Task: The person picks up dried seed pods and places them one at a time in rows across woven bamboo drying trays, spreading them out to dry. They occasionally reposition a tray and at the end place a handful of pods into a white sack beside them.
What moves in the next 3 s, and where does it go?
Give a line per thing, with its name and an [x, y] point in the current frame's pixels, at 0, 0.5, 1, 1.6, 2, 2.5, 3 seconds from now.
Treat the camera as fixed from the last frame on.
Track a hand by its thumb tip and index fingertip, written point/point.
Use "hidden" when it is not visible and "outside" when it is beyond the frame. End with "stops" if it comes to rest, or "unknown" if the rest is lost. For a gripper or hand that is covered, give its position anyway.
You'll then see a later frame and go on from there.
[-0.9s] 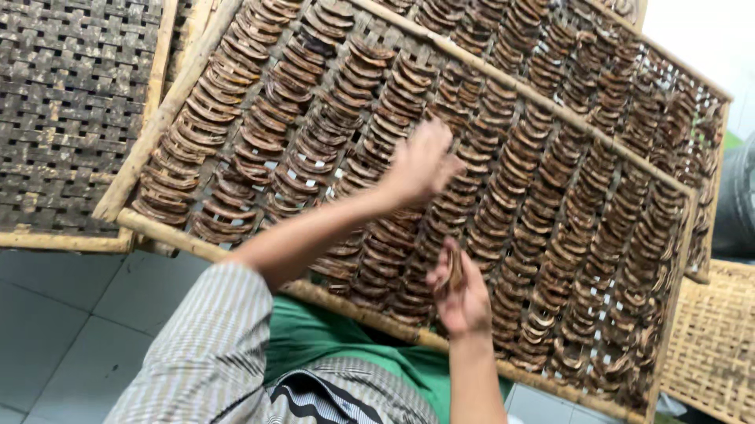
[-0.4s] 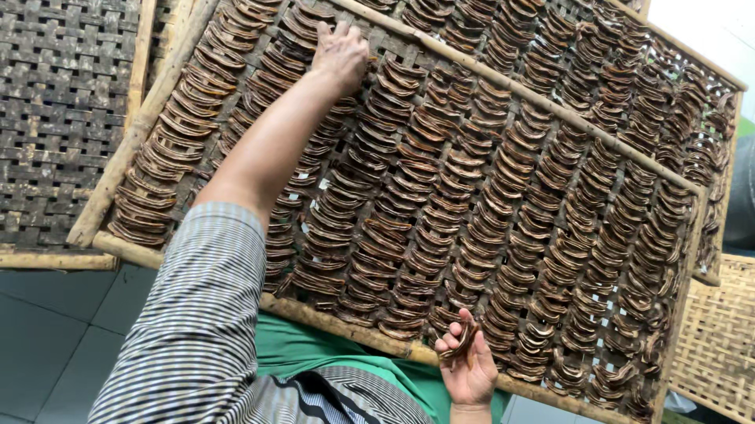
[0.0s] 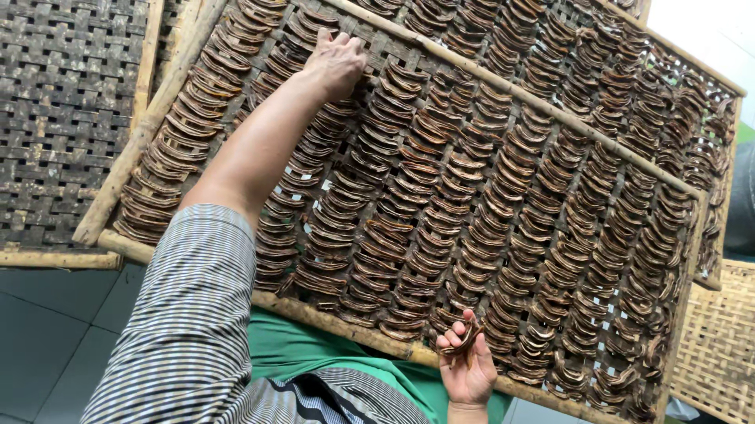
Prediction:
handful of curved brown dried pods: [462, 338] [462, 338] [462, 338] [458, 337] [459, 339] [458, 340] [446, 315]
small bunch of brown dried pods: [361, 73] [359, 87] [355, 94] [344, 101] [333, 65] [391, 189] [446, 306]
left hand: [351, 68]/[359, 65] [356, 80]/[361, 68] [366, 88]/[357, 81] [355, 96]/[352, 94] [341, 65]/[338, 61] [338, 74]/[341, 74] [448, 278]/[457, 301]
right hand: [484, 336]/[469, 313] [482, 336]/[467, 312] [481, 335]/[466, 310] [479, 336]/[464, 309] [476, 338]/[464, 309] [477, 336]/[466, 310] [430, 318]/[449, 296]

